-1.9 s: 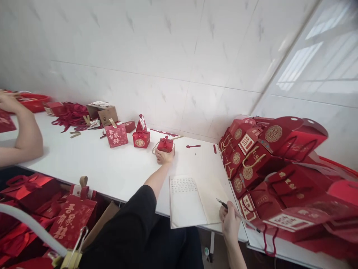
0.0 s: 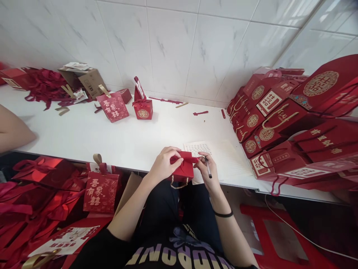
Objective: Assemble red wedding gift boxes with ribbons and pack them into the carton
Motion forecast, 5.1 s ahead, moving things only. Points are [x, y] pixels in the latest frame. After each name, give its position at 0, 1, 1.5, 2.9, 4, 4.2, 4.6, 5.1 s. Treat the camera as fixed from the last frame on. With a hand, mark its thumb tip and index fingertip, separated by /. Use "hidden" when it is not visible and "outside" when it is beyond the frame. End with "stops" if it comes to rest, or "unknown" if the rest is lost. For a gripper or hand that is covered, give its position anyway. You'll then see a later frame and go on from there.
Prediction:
pen with black grip: [208, 167] [211, 183] [183, 190] [182, 186] [215, 170] [207, 169] [214, 162] [215, 165]
left hand: [182, 159]/[181, 161] [183, 156]/[183, 159] [177, 154]/[181, 154] [181, 160]/[183, 160] [185, 160]/[185, 161] stops
right hand: [195, 158]/[199, 154] [198, 170]/[205, 171] [174, 178]/[176, 176] [176, 174]/[175, 180] [202, 159]/[205, 161] [196, 157]/[201, 159] [197, 155]/[202, 155] [200, 155]/[205, 156]

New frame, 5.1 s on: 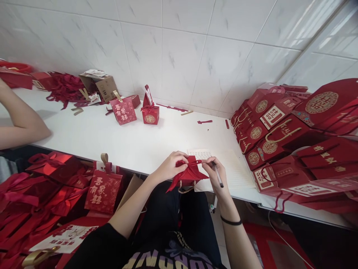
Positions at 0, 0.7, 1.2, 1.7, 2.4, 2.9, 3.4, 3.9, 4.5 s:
pen with black grip: [217, 174] [212, 166] [211, 162] [210, 164] [218, 193] [201, 179] [196, 177] stops
left hand: [187, 165]/[189, 166] [187, 165]/[189, 166] [188, 166]/[190, 167] [187, 166]/[189, 168] [187, 167]/[188, 168] [177, 163]/[178, 160] [181, 163]/[180, 165] stops
right hand: [202, 162]/[207, 163] [197, 163]/[196, 163] [192, 161]/[192, 160] [199, 155]/[200, 154] [203, 178]/[206, 178] [194, 169]/[194, 167] [190, 169]/[188, 166] stops

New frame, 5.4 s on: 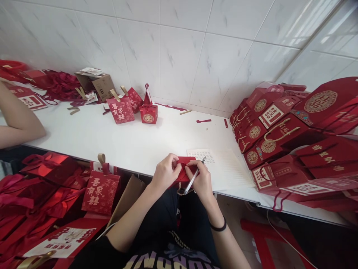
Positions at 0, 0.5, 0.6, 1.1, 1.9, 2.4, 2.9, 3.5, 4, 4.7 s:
pen with black grip: [195, 176] [195, 176] [194, 176] [192, 187] [186, 194] [189, 199] [212, 180] [183, 197] [176, 196] [206, 173]
left hand: [178, 163]/[178, 162] [177, 162]/[177, 163] [177, 163]/[177, 164] [175, 165]/[176, 166] [185, 167]/[186, 168] [185, 166]/[185, 167] [185, 165]/[184, 167] [186, 166]/[185, 167] [186, 166]/[185, 168] [177, 157]/[174, 165]
right hand: [188, 167]/[188, 166] [188, 167]/[188, 166] [188, 166]/[188, 166] [183, 172]/[184, 171] [179, 180]/[178, 184] [183, 181]/[184, 184] [200, 168]/[204, 171] [177, 187]/[177, 187] [172, 184]/[169, 191] [194, 161]/[197, 161]

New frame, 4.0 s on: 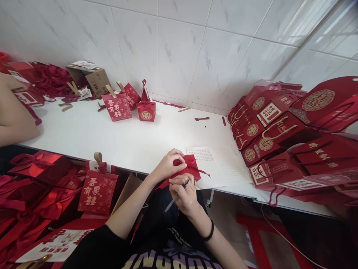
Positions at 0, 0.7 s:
pen with black grip: [177, 195] [205, 171]
left hand: [185, 164]/[184, 166] [177, 155]/[173, 163]
right hand: [173, 183]/[169, 190] [194, 160]/[196, 159]

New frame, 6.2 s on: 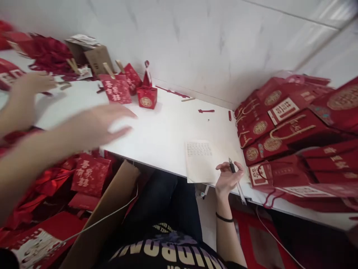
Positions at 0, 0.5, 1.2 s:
pen with black grip: [237, 182] [245, 179] [213, 155]
left hand: [150, 139]/[153, 131] [215, 194]/[220, 188] [205, 202]/[210, 199]
right hand: [241, 169]/[233, 164] [244, 168]/[233, 170] [196, 148]/[199, 154]

